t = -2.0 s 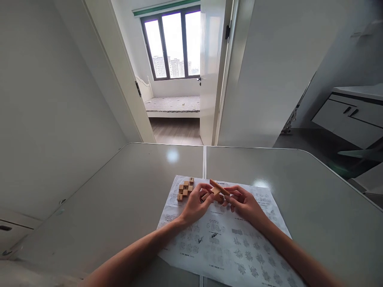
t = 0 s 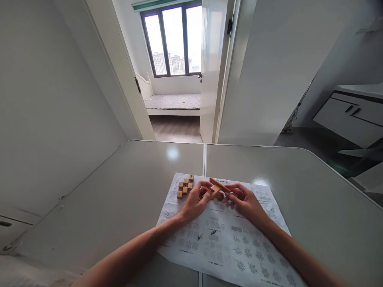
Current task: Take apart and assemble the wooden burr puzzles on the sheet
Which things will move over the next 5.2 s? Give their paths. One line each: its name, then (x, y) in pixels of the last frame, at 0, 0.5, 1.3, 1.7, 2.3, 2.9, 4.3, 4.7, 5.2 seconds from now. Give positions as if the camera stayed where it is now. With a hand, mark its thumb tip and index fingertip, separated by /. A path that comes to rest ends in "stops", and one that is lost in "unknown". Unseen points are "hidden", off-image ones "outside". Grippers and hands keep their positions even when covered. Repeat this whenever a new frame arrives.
cross-shaped wooden slat puzzle: (218, 187) (221, 183) (223, 187) (224, 191) (226, 194) (225, 194) (224, 195) stops
left hand: (215, 190)/(213, 188) (218, 195)/(213, 184) (217, 192)/(221, 194) (218, 194)/(221, 198) (219, 197)/(219, 200) (218, 196)/(219, 200) (218, 195)/(218, 201) (219, 196)/(215, 203) (221, 198)/(219, 203)
right hand: (227, 193)/(224, 190) (231, 189)/(232, 189) (232, 192)/(224, 187) (231, 197)/(223, 193) (231, 200)/(224, 197) (231, 200)/(224, 198) (229, 199)/(222, 195) (226, 201)/(221, 198) (228, 199)/(220, 198)

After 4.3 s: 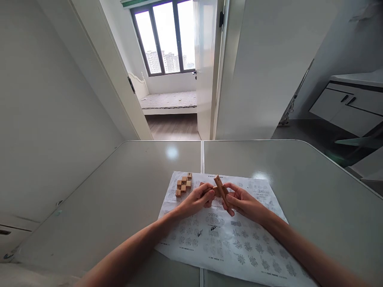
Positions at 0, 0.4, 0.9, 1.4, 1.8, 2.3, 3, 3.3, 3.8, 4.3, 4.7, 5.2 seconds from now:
cross-shaped wooden slat puzzle: (221, 191) (220, 193) (219, 191) (217, 185) (213, 182) (215, 193) (217, 200) (217, 201) stops
flat notched wooden slat: (216, 193) (216, 193) (216, 193) (216, 193) (216, 193) (216, 193) (216, 193) (217, 187) (228, 180) (228, 195) stops
left hand: (214, 192)/(216, 197) (215, 193)/(212, 199) (217, 194)/(216, 200) (214, 187)/(215, 191) (209, 183)/(208, 188) (210, 183)/(212, 192) (213, 187)/(213, 198) stops
right hand: (226, 195)/(219, 191) (223, 197)/(218, 195) (225, 195)/(217, 194) (224, 190)/(217, 188) (222, 191)/(222, 188) (220, 195)/(217, 190) (221, 196)/(218, 192) (224, 188)/(222, 188) (234, 179)/(231, 182) (231, 184)/(224, 185) stops

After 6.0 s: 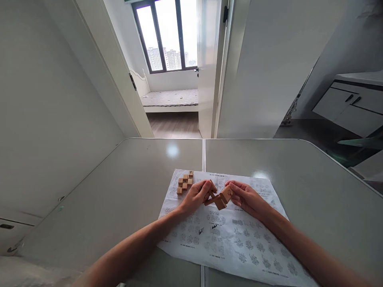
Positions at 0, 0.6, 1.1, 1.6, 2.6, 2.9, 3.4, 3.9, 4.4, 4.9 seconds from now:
left hand: (211, 182)/(215, 194) (212, 183)/(214, 194) (214, 184)/(218, 183) (214, 185)/(217, 188) (213, 185)/(215, 191) (214, 185)/(215, 191) (214, 186)/(216, 192) (209, 180)/(213, 188) stops
right hand: (231, 184)/(225, 187) (226, 190)/(222, 192) (227, 188)/(223, 190) (228, 189)/(223, 191) (227, 189)/(223, 192) (226, 190)/(223, 192) (227, 190)/(224, 193) (224, 195)/(218, 196) (222, 196)/(215, 193) (226, 200)/(214, 189)

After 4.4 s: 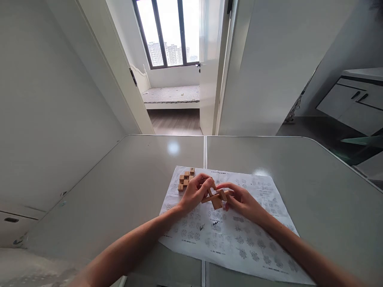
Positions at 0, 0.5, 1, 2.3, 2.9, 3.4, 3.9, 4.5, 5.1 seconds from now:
cross-shaped wooden slat puzzle: (215, 198) (218, 198) (219, 195) (220, 195) (222, 195) (223, 194) (223, 195) (224, 193) (235, 178)
left hand: (213, 179)/(213, 185) (212, 180)/(213, 185) (211, 181)/(215, 178) (228, 207)/(222, 179) (230, 217)/(222, 177) (229, 216)/(223, 179) (231, 221)/(227, 181) (229, 205)/(225, 179) (219, 194)/(220, 177)
right hand: (223, 193)/(216, 190) (227, 197)/(215, 186) (227, 197)/(217, 187) (230, 197)/(218, 189) (230, 200)/(218, 186) (227, 202)/(218, 186) (227, 199)/(218, 185) (228, 197)/(219, 184) (235, 181)/(233, 169)

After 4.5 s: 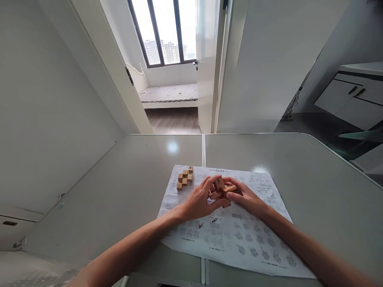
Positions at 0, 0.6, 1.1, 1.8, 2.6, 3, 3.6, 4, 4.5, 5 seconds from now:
cross-shaped wooden slat puzzle: (221, 191) (233, 176) (247, 166) (250, 164) stops
light wooden block burr puzzle: (184, 178) (184, 178) (184, 178) (184, 178) (184, 178) (184, 178) (187, 175) (189, 174) (195, 179) (211, 203)
left hand: (227, 203)/(223, 177) (217, 192)/(218, 175) (217, 194)/(219, 180) (217, 195)/(221, 184) (219, 196)/(223, 189) (216, 193)/(221, 189) (203, 180)/(202, 169) (197, 178)/(195, 167) (206, 187)/(204, 172) (224, 221)/(226, 190)
right hand: (226, 194)/(217, 182) (233, 179)/(231, 167) (242, 167)/(250, 159) (245, 163)/(255, 160) (247, 163)/(256, 158) (243, 173)/(242, 166) (228, 186)/(224, 187) stops

